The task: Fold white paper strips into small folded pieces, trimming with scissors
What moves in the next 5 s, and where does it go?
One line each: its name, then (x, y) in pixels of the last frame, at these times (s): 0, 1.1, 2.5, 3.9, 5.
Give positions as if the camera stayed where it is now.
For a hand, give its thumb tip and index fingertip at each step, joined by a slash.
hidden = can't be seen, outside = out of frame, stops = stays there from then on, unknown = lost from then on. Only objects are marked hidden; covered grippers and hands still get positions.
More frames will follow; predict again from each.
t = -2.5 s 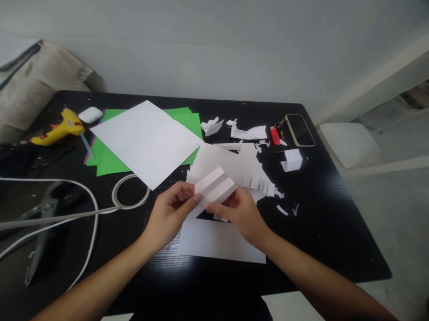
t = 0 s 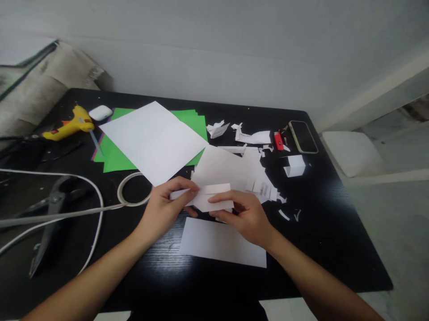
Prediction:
folded white paper strip: (206, 197) (209, 195) (212, 195) (209, 219) (207, 208)
left hand: (197, 190)/(197, 192) (204, 206)/(204, 205) (211, 207)/(206, 198) (202, 200)/(206, 205) (208, 203)/(202, 201)
right hand: (210, 213)/(208, 201) (213, 210)/(214, 205) (211, 204)/(214, 201) (218, 205)/(213, 205) (213, 203)/(209, 197)

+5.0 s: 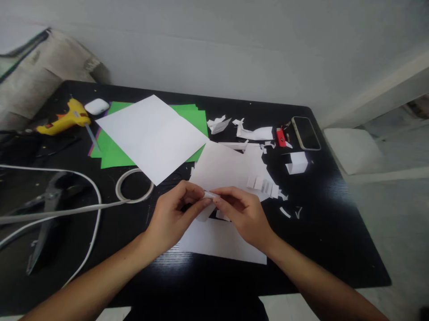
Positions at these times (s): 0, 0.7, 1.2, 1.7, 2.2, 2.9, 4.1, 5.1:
left hand: (208, 200)/(202, 198) (208, 201)/(208, 204) (207, 201)/(208, 203) (205, 198)/(203, 199) (205, 199)/(209, 199) stops

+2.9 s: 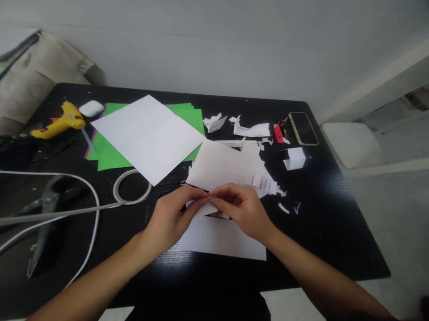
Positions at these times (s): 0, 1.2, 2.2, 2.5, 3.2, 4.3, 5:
left hand: (204, 200)/(208, 198) (202, 197)/(205, 198) (204, 198)/(207, 198) (204, 200)/(207, 204) (200, 196)/(203, 203) (200, 194)/(199, 201) (202, 197)/(201, 205)
right hand: (210, 201)/(209, 197) (206, 205)/(208, 194) (207, 202)/(208, 199) (207, 204)/(207, 200) (206, 204)/(206, 204) (206, 205)/(208, 200) (207, 208)/(212, 209)

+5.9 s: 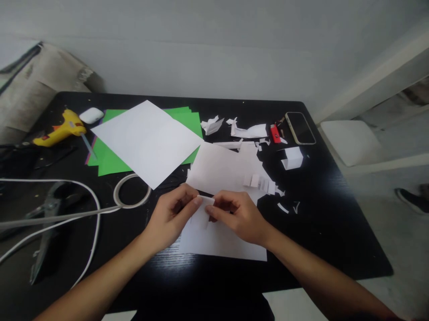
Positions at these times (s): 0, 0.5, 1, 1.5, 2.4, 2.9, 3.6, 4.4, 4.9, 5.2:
folded white paper strip: (202, 211) (208, 211) (210, 212) (209, 212) (203, 201) (206, 212) (209, 205) (205, 204) stops
left hand: (200, 198)/(199, 206) (198, 196)/(198, 204) (203, 199)/(203, 207) (203, 198)/(202, 205) (193, 187)/(198, 192) (201, 194)/(197, 195) (202, 199)/(202, 197) (201, 195)/(197, 200) (203, 197)/(196, 198) (202, 195)/(197, 194)
right hand: (203, 212)/(211, 216) (207, 204)/(210, 208) (207, 204)/(208, 211) (206, 204)/(208, 211) (211, 199)/(204, 196) (209, 211)/(204, 202) (210, 194)/(209, 194) (208, 199)/(211, 199) (207, 200)/(214, 194) (206, 200)/(213, 192)

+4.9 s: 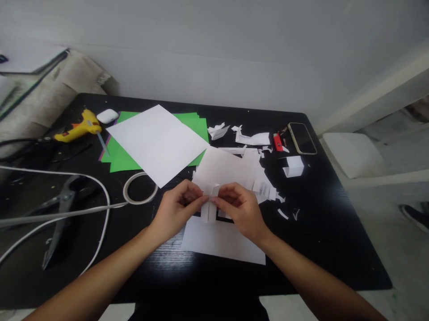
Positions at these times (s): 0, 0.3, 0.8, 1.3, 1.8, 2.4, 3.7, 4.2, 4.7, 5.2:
left hand: (207, 197)/(200, 198) (206, 195)/(202, 194) (205, 194)/(200, 192) (206, 196)/(202, 195) (208, 199)/(206, 204) (208, 198)/(206, 206) (205, 199)/(206, 193) stops

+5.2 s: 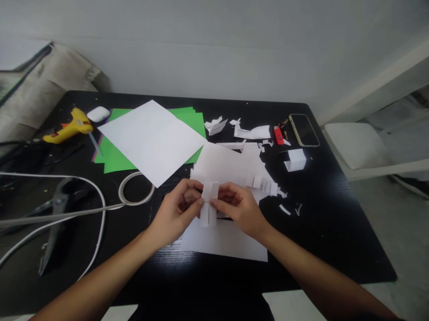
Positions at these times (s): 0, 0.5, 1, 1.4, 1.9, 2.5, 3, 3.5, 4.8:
left hand: (203, 199)/(203, 190) (204, 199)/(208, 194) (207, 200)/(208, 191) (206, 199)/(207, 192) (204, 198)/(207, 194) (204, 198)/(209, 196) (203, 197)/(206, 197) (203, 198)/(202, 197) (200, 195)/(198, 199)
right hand: (208, 205)/(213, 196) (213, 199)/(215, 197) (210, 202)/(211, 191) (211, 201)/(211, 193) (213, 199)/(211, 195) (212, 202)/(211, 198) (210, 203)/(211, 196) (210, 202)/(214, 198) (204, 215)/(207, 193)

